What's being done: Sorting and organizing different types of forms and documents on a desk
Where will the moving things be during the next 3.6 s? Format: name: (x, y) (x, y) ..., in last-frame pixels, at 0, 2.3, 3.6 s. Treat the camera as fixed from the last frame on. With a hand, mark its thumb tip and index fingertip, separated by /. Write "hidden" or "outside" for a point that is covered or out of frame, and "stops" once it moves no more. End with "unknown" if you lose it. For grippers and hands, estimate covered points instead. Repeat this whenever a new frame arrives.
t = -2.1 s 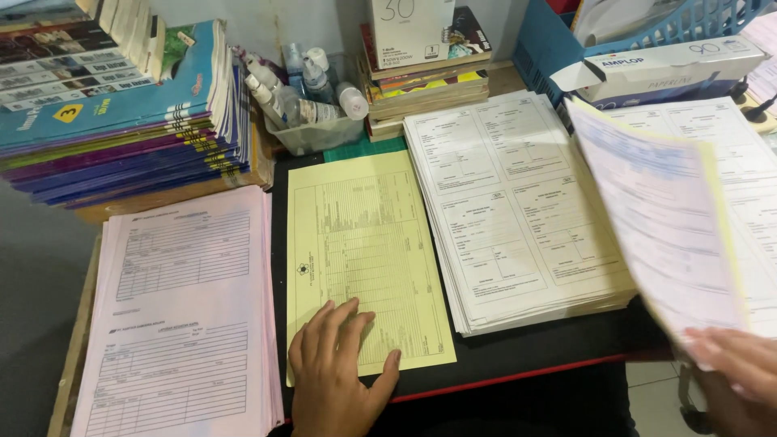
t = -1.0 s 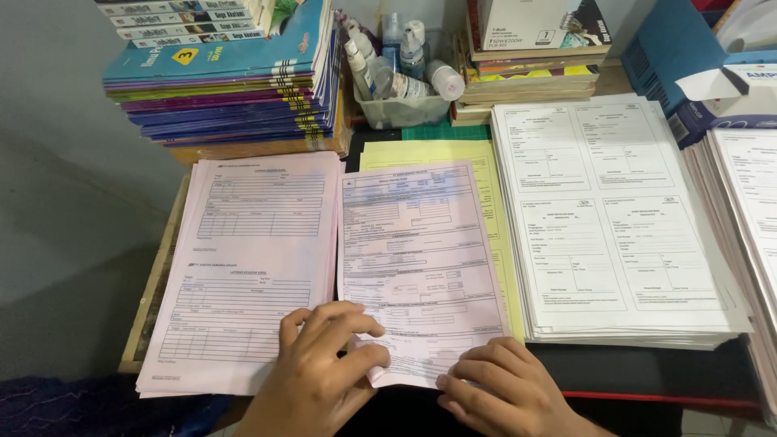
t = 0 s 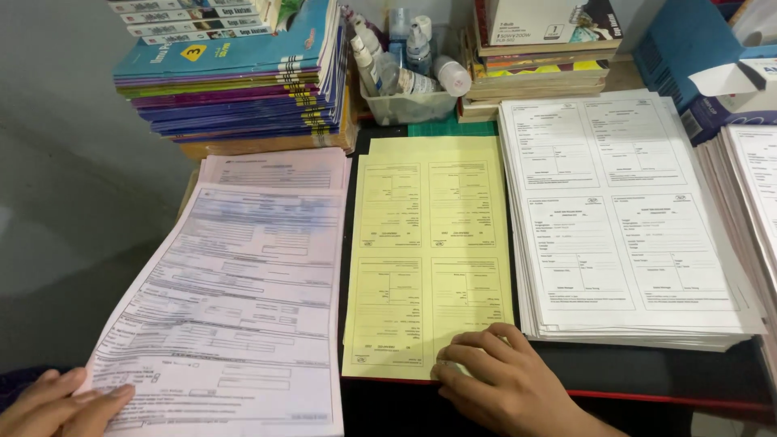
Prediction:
pink form with blue header: (228, 310) (248, 271) (250, 277)
yellow four-panel form: (427, 261) (626, 304) (428, 247)
left hand: outside/(130, 385) (399, 374)/(374, 316) (280, 422)/(269, 322)

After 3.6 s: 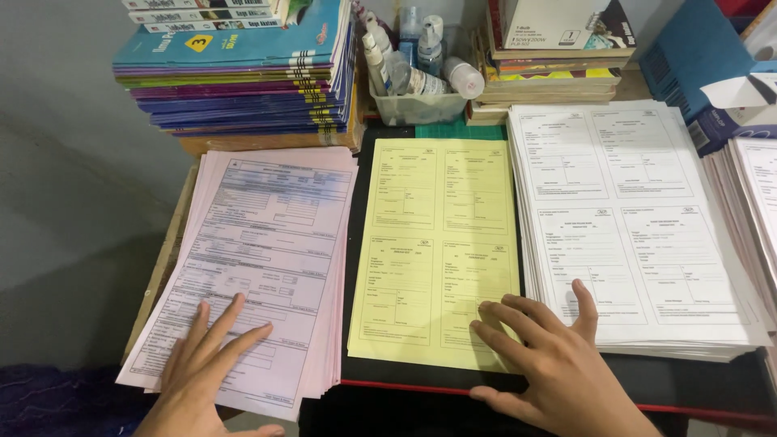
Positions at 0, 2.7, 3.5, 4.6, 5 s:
yellow four-panel form: (437, 252) (362, 303) stops
white four-panel form: (762, 194) hidden (458, 252) (480, 261) (613, 294)
pink four-panel form: hidden hidden hidden (405, 326) (433, 264)
left hand: (280, 430)/(271, 325) (479, 360)/(471, 326) (434, 365)/(440, 338) (432, 384)/(425, 388) (427, 384)/(423, 377)

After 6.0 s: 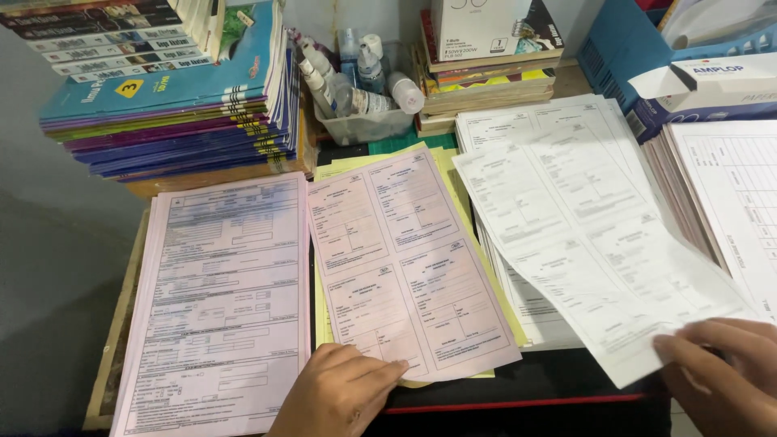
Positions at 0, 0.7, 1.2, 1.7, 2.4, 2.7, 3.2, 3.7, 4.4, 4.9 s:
white four-panel form: (597, 249) (575, 211) (568, 209) stops
pink four-panel form: (407, 265) (404, 268) (409, 268) (375, 315) (218, 297) (218, 295) (214, 300) stops
yellow table form with emblem: (500, 297) (500, 297) (500, 297) (500, 297) (500, 297) (384, 278) (352, 275) (360, 277) (372, 276) (382, 277)
left hand: (390, 383)/(404, 367) (401, 396)/(394, 380) (432, 387)/(430, 391) outside/(320, 436) (139, 433)/(166, 414) (166, 434)/(180, 402) outside/(369, 421) (440, 388)/(399, 319) (434, 340)/(365, 280) (429, 339)/(364, 277)
right hand: (661, 346)/(663, 340) (567, 335)/(560, 307) (551, 334)/(550, 301) (576, 343)/(553, 301) (508, 356)/(476, 331) (504, 365)/(485, 349) (456, 383)/(451, 371) (451, 393)/(451, 380) (473, 400)/(483, 401) (471, 385)/(475, 383)

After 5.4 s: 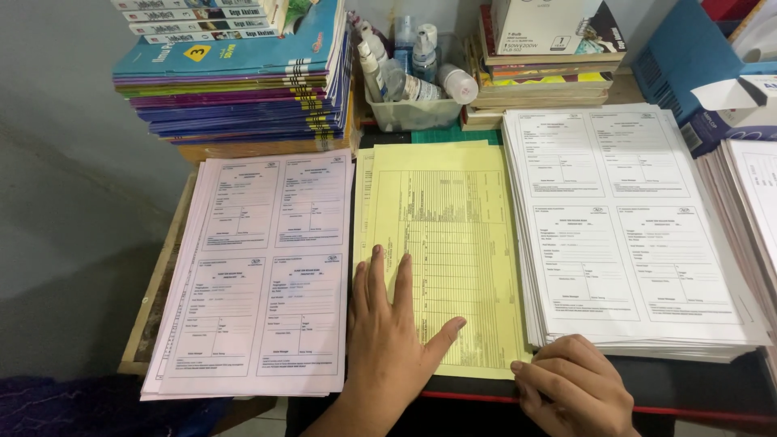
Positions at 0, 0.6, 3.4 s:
yellow table form with emblem: (443, 261) (441, 258) (506, 182)
white table form with logo: (755, 200) (755, 200) (608, 251)
left hand: (462, 318)/(405, 254) (456, 312)/(399, 246) (474, 400)/(470, 352)
right hand: (514, 367)/(516, 369) (513, 369)/(515, 366) (630, 398)/(616, 382)

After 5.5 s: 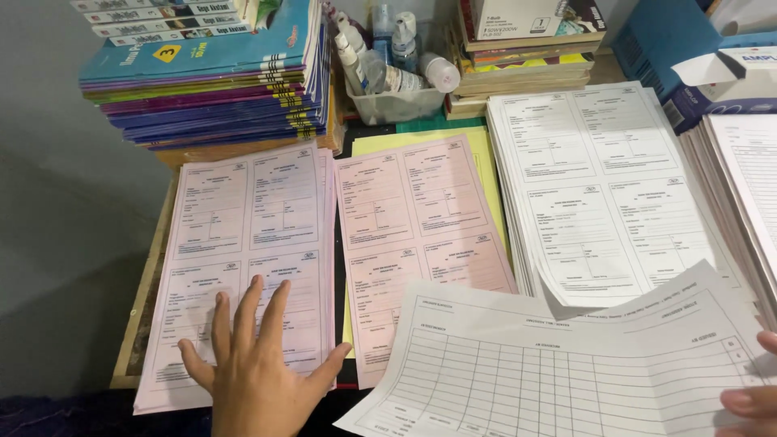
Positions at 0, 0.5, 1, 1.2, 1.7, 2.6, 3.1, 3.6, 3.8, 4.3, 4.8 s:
white table form with logo: hidden hidden (602, 210) (580, 216) (640, 211) (635, 203) (618, 195) stops
pink four-panel form: (419, 243) (419, 243) (424, 255) (422, 257) (426, 254) (425, 246) (332, 284) (245, 273) (234, 276) (242, 271) (250, 276)
left hand: (351, 352)/(287, 288) (343, 345)/(295, 288) (433, 388)/(432, 359) (455, 381)/(457, 352) (467, 362)/(470, 358) (423, 350)/(432, 349) (345, 421)/(340, 426) (206, 386)/(227, 407) (196, 387)/(223, 399) (272, 374)/(265, 332) (343, 388)/(306, 313)

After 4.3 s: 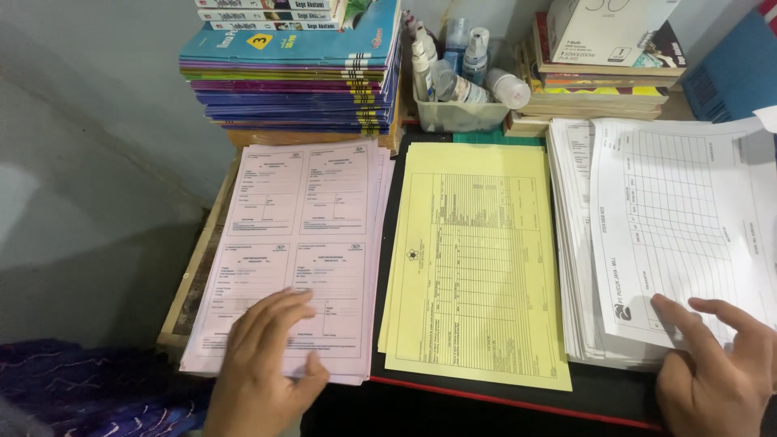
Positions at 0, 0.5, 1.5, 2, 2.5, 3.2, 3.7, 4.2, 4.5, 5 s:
white table form with logo: (686, 231) (686, 231) (686, 231) (686, 231) (686, 231) (676, 239) (661, 241) (674, 245) stops
left hand: (313, 355)/(313, 313) (377, 380)/(349, 301) (252, 233)/(216, 201) (260, 180)/(221, 237) (262, 186)/(224, 212) (505, 404)/(503, 367) (503, 381)/(506, 350) (500, 382)/(507, 351) (503, 382)/(507, 349) (505, 378)/(505, 341)
right hand: (693, 355)/(666, 304) (696, 366)/(708, 298) (655, 350)/(686, 275) (419, 232)/(407, 226) (416, 231)/(404, 213) (667, 362)/(666, 297) (666, 364)/(667, 304) outside outside unknown

